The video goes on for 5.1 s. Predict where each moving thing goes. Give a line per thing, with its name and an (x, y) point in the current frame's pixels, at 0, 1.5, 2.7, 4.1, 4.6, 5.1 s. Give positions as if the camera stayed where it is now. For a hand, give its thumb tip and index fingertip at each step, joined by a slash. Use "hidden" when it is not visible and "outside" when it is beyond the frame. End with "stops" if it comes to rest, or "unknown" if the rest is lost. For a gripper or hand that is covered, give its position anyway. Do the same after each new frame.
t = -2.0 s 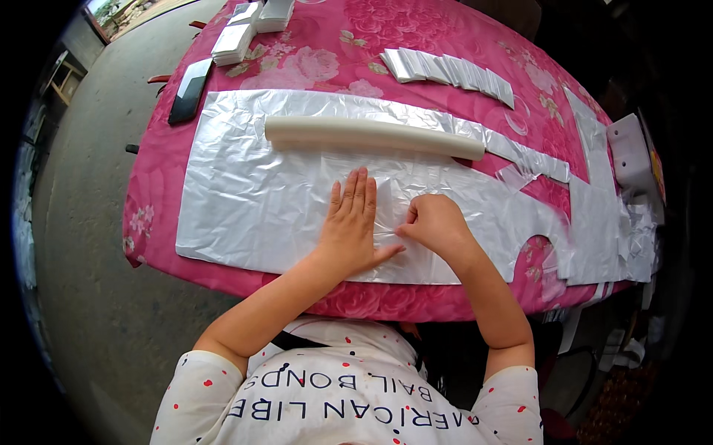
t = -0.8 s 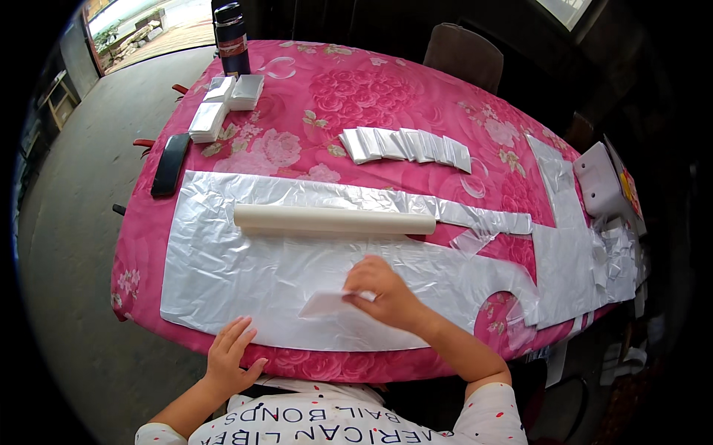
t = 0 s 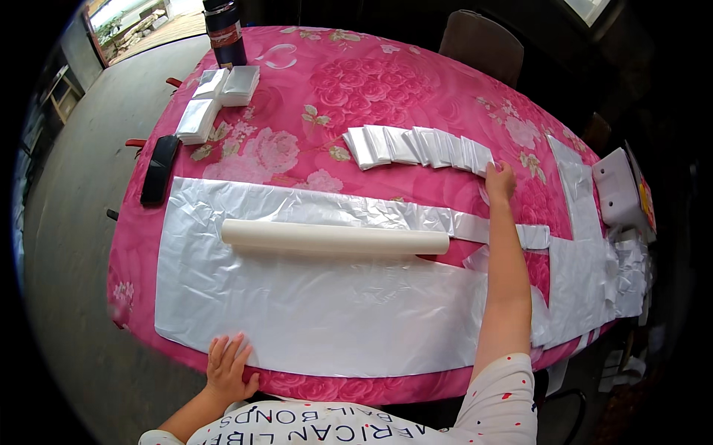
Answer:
white plastic tube: (335, 238) (335, 231) (377, 325) (380, 322) (383, 333) (380, 324)
translucent plastic bag: (317, 289) (317, 289) (339, 278) (339, 264) (345, 296) (300, 270)
left hand: (255, 374)/(246, 349) (253, 364)/(251, 341) (387, 364)/(392, 320) (388, 363)/(395, 320) (398, 364)/(391, 321) (215, 288)/(218, 278)
right hand: (489, 164)/(500, 163) (373, 244)/(377, 213) (449, 306)/(463, 276) (530, 304)/(534, 300) (392, 368)/(400, 348) (369, 399)/(396, 388)

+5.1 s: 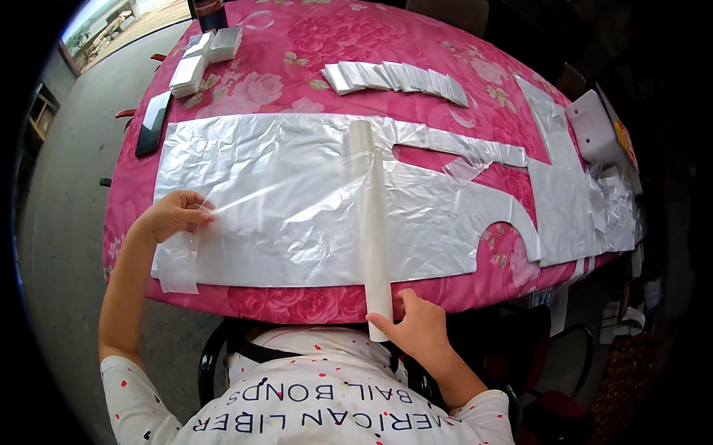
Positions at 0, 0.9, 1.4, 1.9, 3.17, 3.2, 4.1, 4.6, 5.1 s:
white plastic tube: (371, 230) (388, 237) (381, 233) (386, 236) (386, 236) (386, 236) (383, 232) (301, 226) (209, 236)
translucent plastic bag: (290, 202) (285, 203) (280, 197) (292, 195) (278, 196) (279, 196) (279, 196) (255, 204) (214, 207)
left hand: (208, 216)/(211, 209) (370, 245)/(371, 206) (366, 242)/(363, 205) (370, 243)/(368, 205) (373, 241)/(368, 205) (374, 241)/(369, 205) (344, 125)/(356, 141) (232, 159)/(243, 151) (190, 310)/(182, 289)
right hand: (371, 316)/(398, 303) (383, 322)/(394, 320) (380, 157)/(381, 181) (493, 112)/(485, 100) (437, 129)/(431, 125) (448, 127)/(441, 123) (390, 266)/(384, 229) (254, 344)/(238, 322) (206, 256)/(187, 226)

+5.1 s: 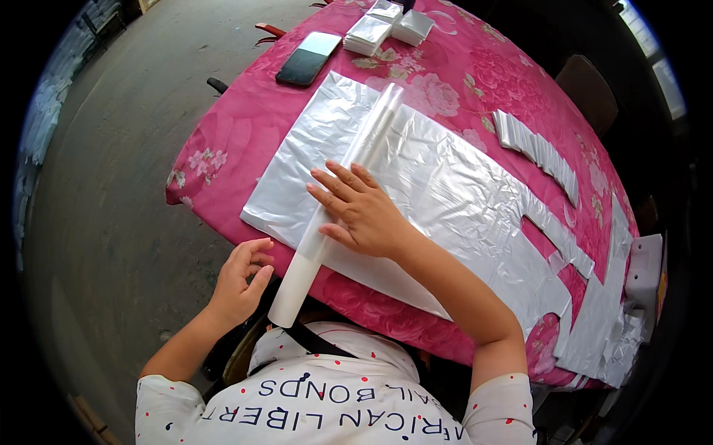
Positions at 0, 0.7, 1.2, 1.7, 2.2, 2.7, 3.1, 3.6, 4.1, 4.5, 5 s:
white plastic tube: (332, 208) (348, 190) (406, 223) (357, 269) (352, 274) (343, 292) (347, 338) (434, 263) (430, 269) (526, 246) (451, 232)
translucent plastic bag: (340, 178) (360, 159) (428, 200) (388, 243) (393, 248) (424, 246) (479, 246) (448, 227) (446, 226) (438, 241) (429, 254)
left hand: (270, 270)/(269, 243) (286, 301)/(333, 283) (354, 296)/(361, 281) (320, 310)/(324, 317) (317, 327)/(320, 317) (303, 329)/(307, 323) (294, 349)/(297, 331) (403, 315)/(431, 286) (392, 349)/(417, 307) (383, 347)/(421, 314) (389, 332)/(417, 321)
right hand: (323, 228)/(315, 187) (339, 154)/(341, 135) (396, 214)/(393, 198) (487, 200)/(492, 191) (458, 200)/(451, 199) (493, 207)/(491, 210) (546, 221)/(542, 222) (490, 191)/(487, 193) (436, 294)/(445, 260) (524, 270)/(541, 247) (467, 253)/(469, 225)

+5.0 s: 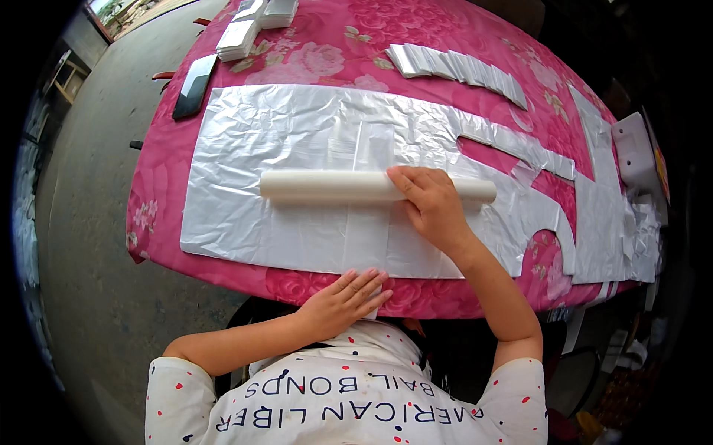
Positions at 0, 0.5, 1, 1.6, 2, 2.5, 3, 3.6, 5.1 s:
white plastic tube: (379, 186) (383, 130) stops
translucent plastic bag: (373, 217) (368, 234) (369, 241) (377, 197) (374, 199) (375, 232) (373, 209) (383, 212) (392, 202)
left hand: (362, 309)/(387, 290) (344, 310)/(366, 293) (353, 296)/(367, 241) (376, 262)/(369, 210) (363, 247)/(368, 203) (351, 264)/(375, 244) (355, 216)/(342, 181) (395, 252)/(376, 183) (274, 292)/(265, 256)
right hand: (408, 201)/(392, 172) (399, 243)/(369, 224) (389, 258)/(375, 240) (384, 212)/(391, 223) (389, 232)/(382, 194) (395, 241)/(382, 234) (390, 216)/(391, 222) (386, 219)/(394, 224) (412, 196)/(413, 193)

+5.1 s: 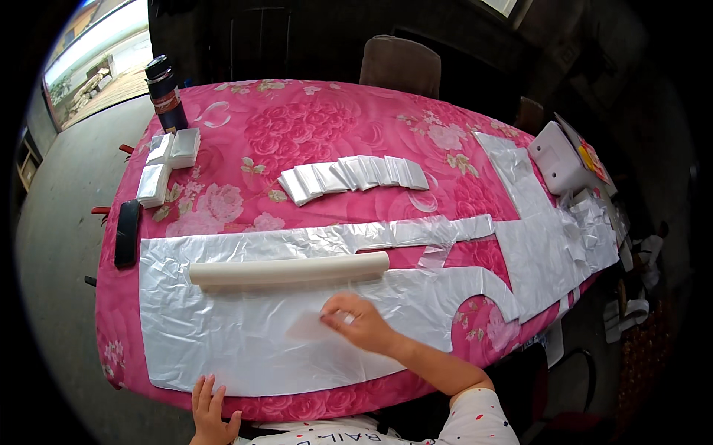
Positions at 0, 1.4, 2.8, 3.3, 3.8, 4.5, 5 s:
white plastic tube: (290, 269) (288, 271) (333, 341) (339, 338) (343, 337) (350, 337) (352, 346)
translucent plastic bag: (310, 326) (425, 173) (425, 173) (425, 173) (425, 173) (425, 173) hidden
translucent plastic bag: (273, 311) (273, 311) (273, 311) (273, 311) (273, 311) (313, 320) (301, 304)
clear plastic scrap strip: (433, 256) (433, 256) (451, 261) (459, 270) stops
left hand: (236, 410)/(220, 384) (237, 405)/(224, 382) (351, 376)/(344, 336) (356, 370)/(347, 327) (356, 365)/(354, 321) (364, 363)/(364, 322) (304, 369)/(308, 367)
right hand: (324, 320)/(325, 317) (349, 296)/(350, 273) (433, 253)/(438, 241) (368, 330)/(373, 300) (467, 296)/(475, 274) (497, 295)/(502, 294) (329, 423)/(329, 397)

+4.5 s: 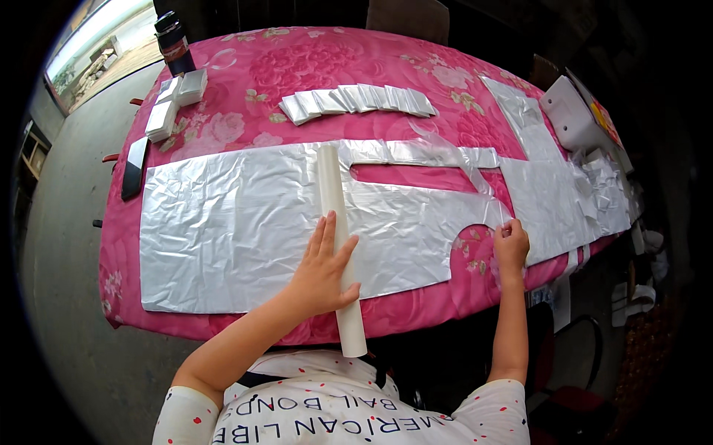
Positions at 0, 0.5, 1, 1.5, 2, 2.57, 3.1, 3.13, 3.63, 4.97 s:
white plastic tube: (340, 251) (335, 249) (344, 251) (345, 254) (343, 259) (345, 258) (345, 258) (345, 258) (345, 258) (176, 264)
translucent plastic bag: (301, 228) (298, 231) (271, 232) (262, 232) (261, 231) (257, 226) (255, 226) (254, 227) (247, 222) (205, 240)
left hand: (355, 285)/(355, 237) (287, 279)/(293, 280) (184, 261)/(188, 264) (313, 261)/(317, 228) (329, 259)/(324, 223) (327, 262)/(322, 224) (334, 260)/(329, 223) (335, 261)/(328, 224) (327, 255)/(325, 220) (143, 320)/(147, 309)
right hand: (500, 230)/(505, 229) (309, 343)/(310, 312) (351, 336)/(372, 330) (351, 341)/(372, 336) (338, 253)/(360, 264) (442, 127)/(433, 121) (272, 93)/(261, 86) (228, 127)/(224, 120) (167, 299)/(152, 253) (189, 291)/(174, 262)

